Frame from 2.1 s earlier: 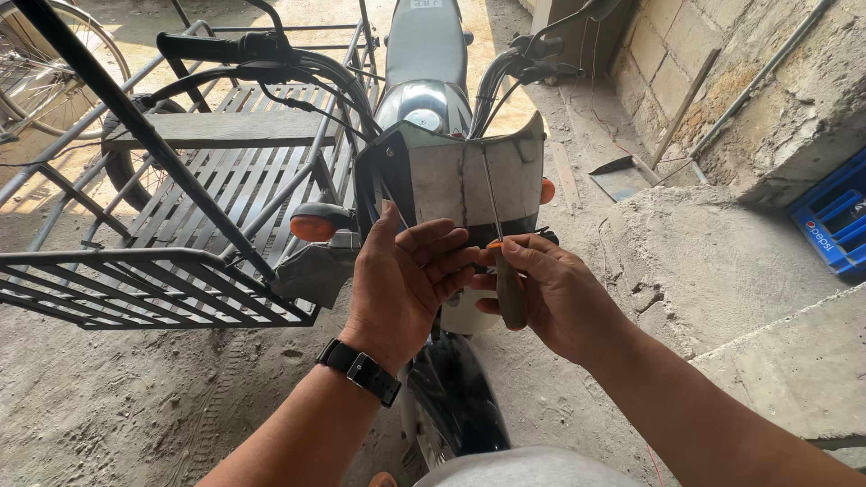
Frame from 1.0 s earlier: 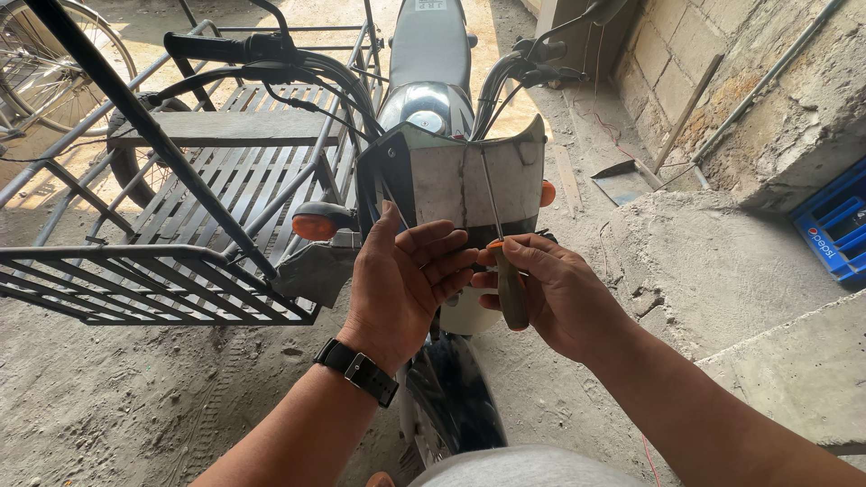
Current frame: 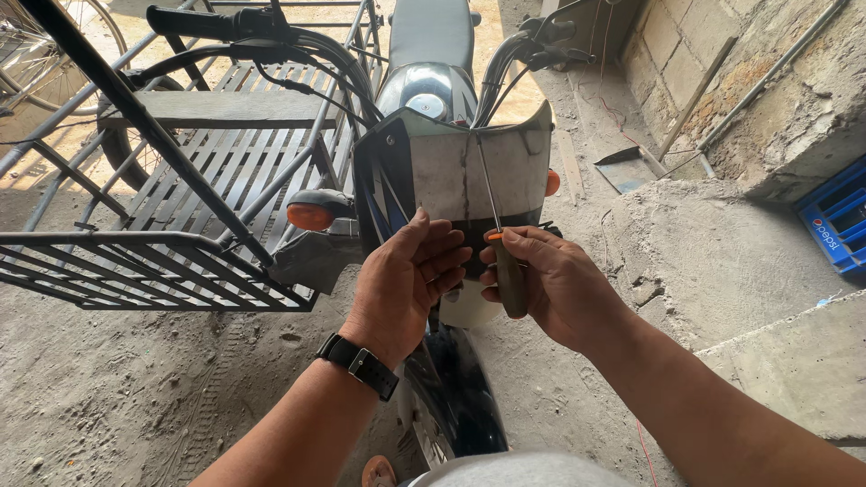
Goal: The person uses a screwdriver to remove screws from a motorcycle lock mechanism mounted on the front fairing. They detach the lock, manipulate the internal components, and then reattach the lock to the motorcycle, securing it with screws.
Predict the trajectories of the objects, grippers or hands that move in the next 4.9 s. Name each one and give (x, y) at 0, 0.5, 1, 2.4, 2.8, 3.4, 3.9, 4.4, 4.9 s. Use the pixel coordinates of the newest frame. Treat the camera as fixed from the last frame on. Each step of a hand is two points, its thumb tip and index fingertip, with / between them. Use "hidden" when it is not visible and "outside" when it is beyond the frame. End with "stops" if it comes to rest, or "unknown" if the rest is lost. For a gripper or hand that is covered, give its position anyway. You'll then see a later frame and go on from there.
screwdriver with orange and dark handle: (499, 239) (477, 294) (501, 278) (492, 228) (480, 206) (473, 105) hidden hidden hidden
long black rubber strip: hidden hidden (413, 288) (448, 266) (429, 255) (382, 281) (378, 285) (398, 281) (397, 289)
small black lock unit with silver tip: hidden hidden (418, 298) (422, 290) (432, 294) stops
left hand: (416, 216)/(448, 227) (445, 261)/(461, 265) (390, 311)/(385, 291) (423, 281)/(406, 270) (418, 271)/(414, 278) (411, 270)/(421, 274) (413, 271)/(422, 278) (442, 277)/(425, 275) (402, 287)/(399, 287)
right hand: (515, 232)/(493, 236) (486, 286)/(466, 300) (469, 295)/(479, 289) (480, 268)/(480, 258) (462, 240)/(465, 216) (478, 102)/(460, 87) (458, 128)/(458, 120) (502, 95)/(512, 88) (459, 283)/(442, 280)

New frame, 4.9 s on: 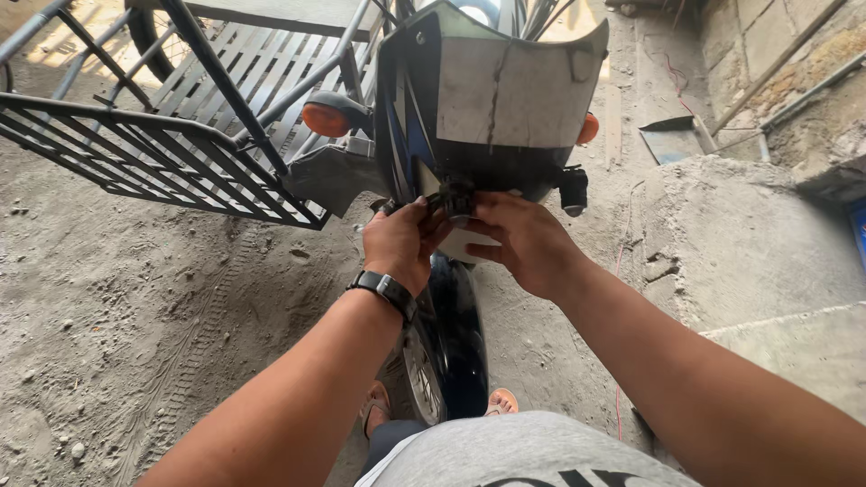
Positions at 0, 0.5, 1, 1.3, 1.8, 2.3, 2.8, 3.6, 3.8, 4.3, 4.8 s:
long black rubber strip: (413, 206) (468, 212) (480, 196) (423, 214) (435, 204) (490, 271) (484, 245) (515, 259) (536, 251) (567, 235) (599, 247)
left hand: (419, 203)/(415, 203) (486, 231)/(500, 253) (435, 243)/(434, 268) (429, 177)/(425, 192) (421, 211)/(424, 215) (505, 247)/(507, 249) (416, 199)/(442, 214) (435, 199)/(453, 197) (436, 175)/(452, 186) (435, 164)/(461, 176) (443, 161)/(463, 172)
right hand: (479, 204)/(462, 200) (474, 216)/(466, 218) (495, 183)/(496, 186) (399, 255)/(399, 261) (481, 254)/(474, 237) (492, 199)/(482, 205) (472, 194)/(472, 194) (514, 272)/(511, 259) (553, 218)/(545, 207) (616, 200)/(607, 197) (646, 222)/(645, 219)

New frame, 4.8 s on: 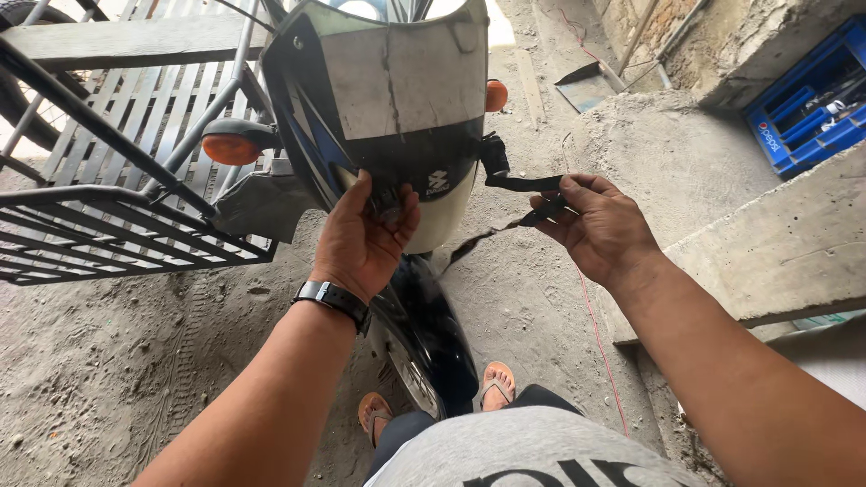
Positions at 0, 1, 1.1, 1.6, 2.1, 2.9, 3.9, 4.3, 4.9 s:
long black rubber strip: (534, 215) (489, 260) (500, 248) (560, 198) hidden hidden hidden hidden hidden
short black rubber strip: hidden hidden hidden hidden hidden hidden (383, 185) (388, 187) (410, 203)
left hand: (359, 175)/(384, 180) (473, 243)/(465, 242) (460, 237)/(457, 238) (397, 190)/(350, 188) (394, 173)/(359, 186) (375, 177)/(369, 182) (391, 196)/(365, 188) (394, 196)/(366, 184) (372, 197)/(365, 198)
right hand: (569, 180)/(567, 177) (500, 244)/(487, 239) (525, 227)/(517, 222) (585, 196)/(587, 187) (490, 220)/(487, 207) (389, 195)/(390, 170) (395, 173)/(392, 176) (403, 173)/(405, 181) (434, 206)/(426, 198)

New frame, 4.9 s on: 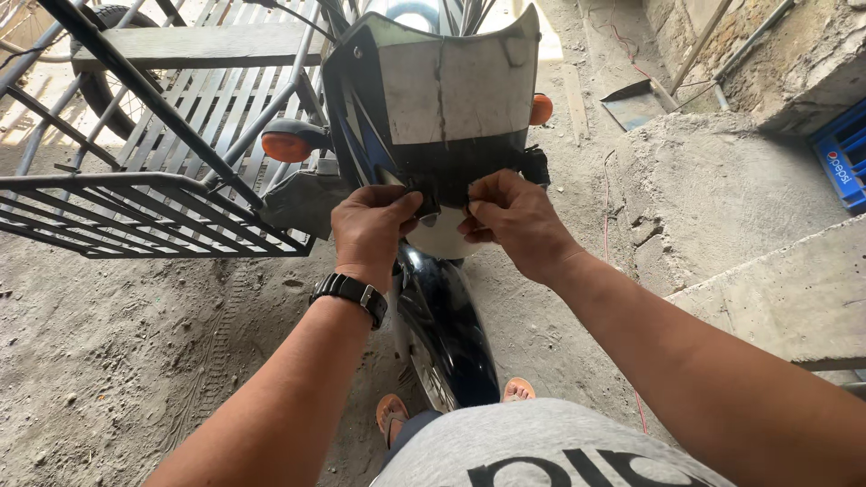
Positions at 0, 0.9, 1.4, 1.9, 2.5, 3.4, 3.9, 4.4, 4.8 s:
short black rubber strip: (453, 199) (411, 227) (478, 252) (557, 262) (480, 282) stops
left hand: (418, 190)/(410, 190) (397, 248)/(395, 253) (495, 303)/(481, 301) (414, 192)/(416, 206) (419, 194)/(418, 189) (421, 197)/(418, 193) (412, 199)/(417, 196) (407, 199)/(421, 206) (408, 200)/(417, 208)
right hand: (476, 204)/(469, 196) (453, 185)/(437, 218) (462, 185)/(447, 220) (536, 245)/(541, 234) (488, 241)/(486, 232) (437, 179)/(442, 209) (454, 193)/(446, 198) (430, 222)/(433, 219) (431, 224)/(432, 213)

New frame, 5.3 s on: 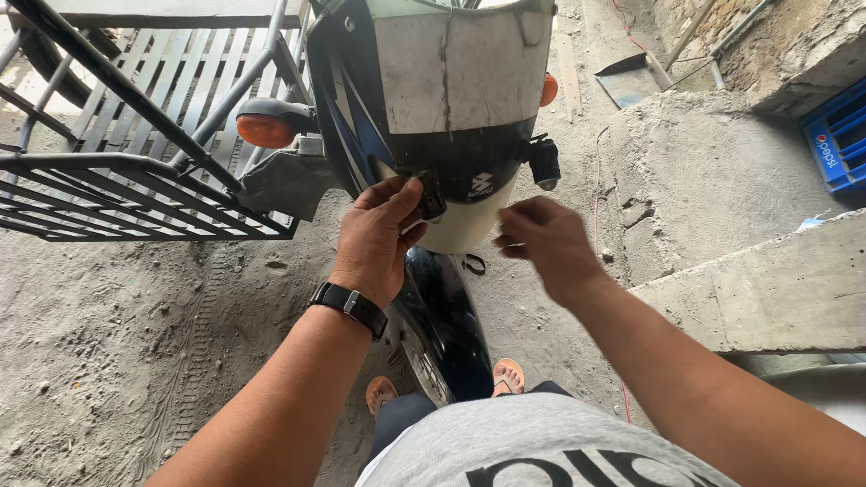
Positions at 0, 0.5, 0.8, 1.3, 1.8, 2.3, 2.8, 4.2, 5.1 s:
screwdriver with orange and dark handle: hidden hidden hidden hidden hidden hidden hidden (608, 180) (539, 176)
left hand: (413, 182)/(412, 180) (416, 185)/(413, 181) (410, 185)/(407, 179) (433, 190)/(414, 178) (425, 193)/(412, 174) (418, 189)/(413, 186) (416, 176)/(424, 183) (401, 164)/(427, 178) (405, 168)/(432, 179)
right hand: (504, 211)/(502, 217) (552, 149)/(568, 134) (464, 209)/(457, 204) (450, 185)/(444, 189) (441, 190)/(439, 191) (446, 197)/(439, 182) (448, 214)/(436, 190) (570, 168)/(540, 166) (542, 199)/(538, 184)

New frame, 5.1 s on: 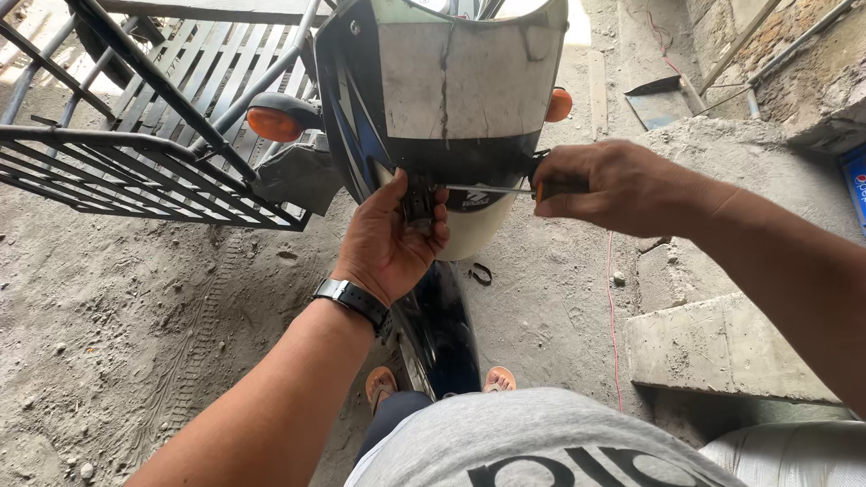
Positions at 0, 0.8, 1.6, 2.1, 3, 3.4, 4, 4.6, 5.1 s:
screwdriver with orange and dark handle: (536, 191) (534, 174) (533, 167) stops
right hand: (535, 216)/(535, 199) (548, 193)/(543, 182) (543, 188)/(548, 171) (547, 190)/(549, 162) (538, 186)/(545, 155) (542, 176)/(553, 144) (534, 199)/(537, 152) (532, 205)/(537, 151) (536, 195)/(546, 147)

